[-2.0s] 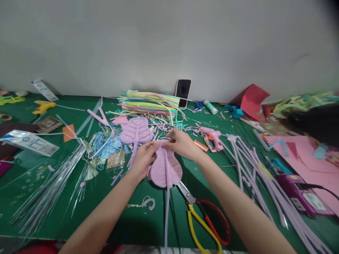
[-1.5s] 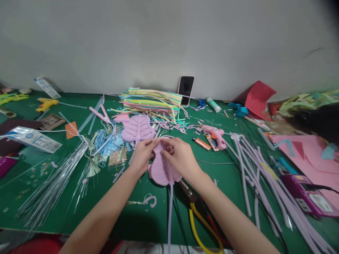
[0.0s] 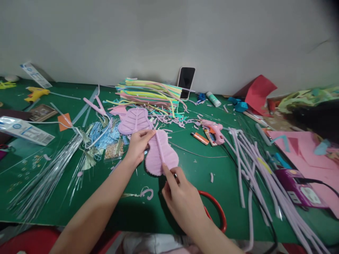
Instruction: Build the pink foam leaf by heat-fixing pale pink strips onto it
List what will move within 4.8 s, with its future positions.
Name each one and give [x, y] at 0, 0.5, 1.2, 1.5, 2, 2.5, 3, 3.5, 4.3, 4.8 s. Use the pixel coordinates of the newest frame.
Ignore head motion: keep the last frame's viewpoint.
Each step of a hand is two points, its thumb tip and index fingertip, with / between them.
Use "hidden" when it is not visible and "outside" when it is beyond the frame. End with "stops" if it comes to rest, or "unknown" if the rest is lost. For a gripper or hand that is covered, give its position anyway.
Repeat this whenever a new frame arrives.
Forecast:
pink pear-shaped leaf: [160, 154] [161, 154] [158, 152] [149, 158] [154, 166] stops
pale pink pipe-cleaner strip: [166, 174] [167, 176] [174, 173] [162, 178] [160, 187] [157, 189] [168, 186] [164, 186] [162, 186] [158, 188]
left hand: [158, 131]/[156, 133] [158, 131]/[156, 134] [153, 124]/[153, 128] [143, 124]/[148, 128] [156, 129]/[159, 136] [159, 137]/[161, 140] [157, 130]/[163, 137] [160, 136]/[163, 138] [161, 140]/[162, 139] [162, 141]/[162, 139]
right hand: [169, 184]/[163, 165] [171, 195]/[166, 173] [182, 199]/[175, 176] [174, 201]/[165, 181] [168, 210]/[160, 189] [168, 217]/[159, 195] [174, 212]/[174, 189] [169, 215]/[168, 190] [167, 214]/[165, 189] [162, 214]/[157, 192]

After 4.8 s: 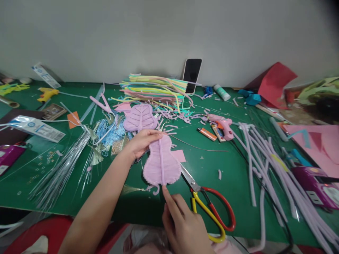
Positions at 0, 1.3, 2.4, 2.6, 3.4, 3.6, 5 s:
pink pear-shaped leaf: [162, 162] [163, 164] [167, 160] [169, 157] [171, 157] stops
pale pink pipe-cleaner strip: [164, 183] [205, 175] [203, 156] stops
thin curved wire: [202, 149] [202, 149] [216, 157] [219, 158] [213, 163] [213, 163] [201, 145]
left hand: [167, 137]/[167, 135] [162, 144]/[161, 140] [162, 139]/[159, 141] [164, 136]/[160, 140] [168, 137]/[164, 141] stops
right hand: [168, 209]/[162, 188] [173, 130]/[175, 130] unknown

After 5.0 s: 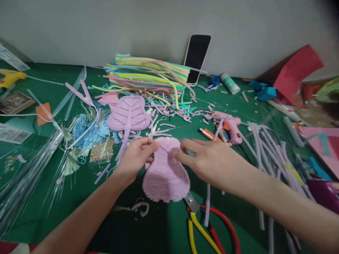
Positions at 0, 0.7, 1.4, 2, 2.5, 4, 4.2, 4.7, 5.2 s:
pink pear-shaped leaf: [166, 172] [168, 174] [168, 174] [159, 167] [173, 163] [159, 154] [163, 158] [166, 166] [164, 170]
thin curved wire: [204, 155] [216, 128] [220, 142] [210, 144] [199, 129] [193, 122] [194, 129] [226, 151] [232, 152]
left hand: [164, 145]/[157, 151] [165, 144]/[160, 150] [167, 146]/[160, 150] [151, 134]/[151, 139] [169, 149]/[157, 128] [155, 136]/[152, 139] [159, 140]/[158, 140] [163, 140]/[161, 144] [162, 137]/[158, 148]
right hand: [191, 156]/[176, 156] [191, 149]/[176, 156] [181, 154]/[177, 156] [184, 149]/[182, 151] [190, 135]/[189, 137] [184, 129]/[172, 126] [181, 135]/[168, 129] [184, 145]/[168, 143] [179, 150]/[170, 147]

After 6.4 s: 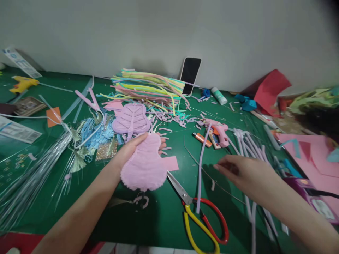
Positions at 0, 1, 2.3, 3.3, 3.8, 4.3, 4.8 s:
pink pear-shaped leaf: [145, 164] [158, 157] [158, 162] [157, 162] [158, 163] [162, 161] [160, 159]
pale pink pipe-cleaner strip: [200, 167] hidden [165, 184] [161, 184] [165, 195] [169, 193] [169, 191]
thin curved wire: [212, 178] [195, 149] stops
left hand: [151, 135]/[159, 135] [141, 127]/[159, 132] [157, 137]/[158, 140] [157, 137]/[155, 141] [158, 136]/[156, 139] [161, 142]/[159, 135] [157, 137]/[154, 132]

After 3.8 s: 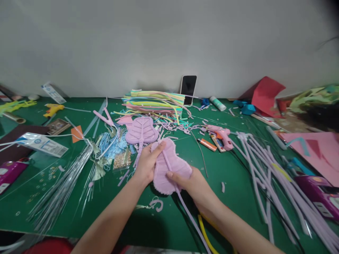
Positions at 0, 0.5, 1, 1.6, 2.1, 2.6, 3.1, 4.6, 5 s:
pink pear-shaped leaf: [169, 167] [173, 165] [171, 163] [169, 159] [169, 160] [170, 159] [169, 160] [173, 170] [174, 167]
pale pink pipe-cleaner strip: [179, 193] [182, 192] [182, 190] [183, 184] [181, 184] [181, 183] [181, 184] [183, 197] [183, 195]
left hand: [168, 143]/[166, 146] [171, 148]/[168, 142] [167, 144]/[163, 140] [162, 141]/[158, 138] [163, 141]/[159, 138] [162, 141]/[158, 138] [162, 141]/[158, 138] [174, 150]/[170, 146] [167, 143]/[171, 148]
right hand: [169, 171]/[169, 164] [172, 170]/[169, 162] [174, 175]/[172, 176] [177, 179]/[179, 182] [174, 178]/[175, 184] [174, 179]/[176, 183] [171, 182]/[174, 185] [172, 169]/[178, 158] [174, 168]/[178, 159]

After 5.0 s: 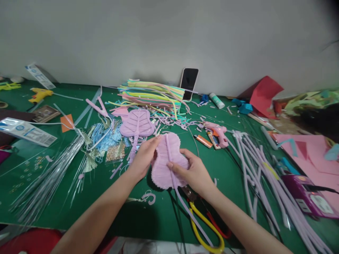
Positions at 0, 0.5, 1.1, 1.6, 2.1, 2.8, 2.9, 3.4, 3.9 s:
pink pear-shaped leaf: [169, 162] [169, 163] [170, 163] [167, 158] [174, 160] [171, 154] stops
pale pink pipe-cleaner strip: [176, 190] [179, 188] [199, 183] [207, 189] stops
lighter with blue patterned label: [213, 140] [213, 140] [213, 140] [213, 140] [214, 136] [226, 148] [223, 146] [215, 148] [222, 152]
left hand: [163, 137]/[167, 142] [171, 145]/[170, 145] [168, 147]/[163, 139] [161, 140]/[159, 136] [175, 141]/[173, 138] [212, 158]/[207, 153] stops
right hand: [169, 163]/[173, 154] [173, 161]/[178, 150] [189, 152]/[189, 156] [236, 156]/[234, 159] [215, 137]/[220, 136] [239, 145]/[223, 151] [234, 145]/[219, 149] [221, 145]/[212, 149] [219, 149]/[225, 158]

